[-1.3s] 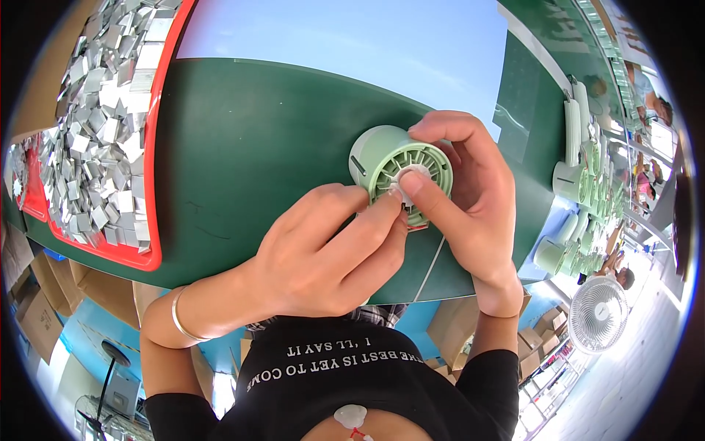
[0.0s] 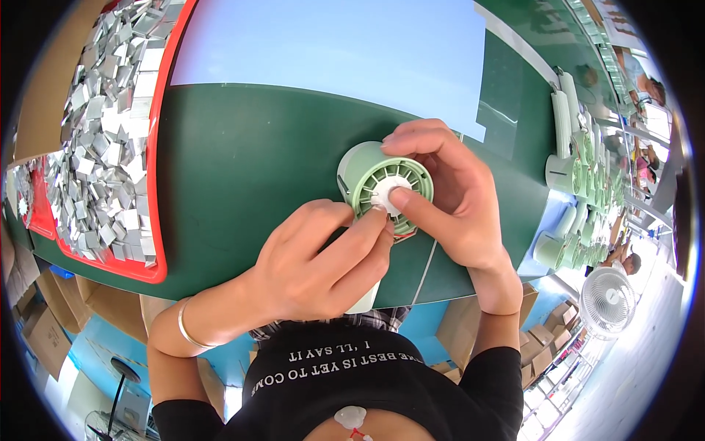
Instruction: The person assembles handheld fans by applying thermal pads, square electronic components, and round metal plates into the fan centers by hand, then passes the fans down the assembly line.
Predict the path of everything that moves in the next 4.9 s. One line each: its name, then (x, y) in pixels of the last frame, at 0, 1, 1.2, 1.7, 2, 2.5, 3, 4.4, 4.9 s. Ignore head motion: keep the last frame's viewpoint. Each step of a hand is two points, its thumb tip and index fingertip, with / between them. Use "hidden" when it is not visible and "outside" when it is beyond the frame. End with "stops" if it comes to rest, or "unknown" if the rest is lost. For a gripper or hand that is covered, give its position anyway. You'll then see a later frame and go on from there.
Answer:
round silver metal plate: (389, 195) (376, 181) (378, 185) (381, 187) (382, 188) (380, 188) (389, 189) hidden (396, 189)
small blue thermal pad: hidden (471, 130) (471, 130) (470, 131) (474, 131) (486, 139) (408, 196) (389, 192) (391, 191)
left hand: (366, 237)/(378, 226) (361, 221)/(372, 133) (360, 225)/(376, 136) unknown
right hand: (397, 195)/(385, 150) (483, 134)/(488, 128) (483, 134)/(488, 131) (479, 134)/(484, 129) (480, 135)/(488, 129) (491, 145)/(510, 149) (425, 200)/(455, 182) (419, 194)/(442, 189) (419, 200)/(434, 190)

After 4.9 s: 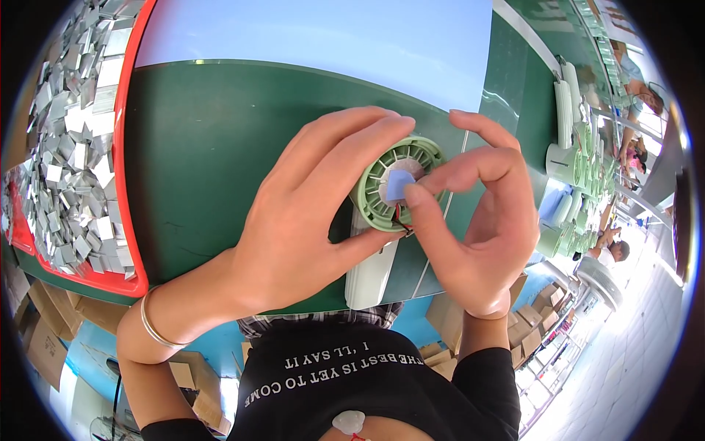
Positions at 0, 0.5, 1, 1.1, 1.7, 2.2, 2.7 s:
small silver square component: hidden hidden hidden hidden (436, 187) (441, 182) (417, 179)
left hand: (379, 226)/(408, 125) (219, 238)/(185, 168) (81, 217)/(73, 212) (91, 204)/(83, 202) (394, 205)/(387, 189) (413, 211)/(403, 185) (367, 231)/(412, 132)
right hand: (425, 193)/(447, 183) (506, 170)/(520, 157) (480, 172)/(484, 160) (478, 173)/(482, 162) (440, 211)/(458, 202) (429, 197)/(446, 177) (428, 194)/(435, 167)

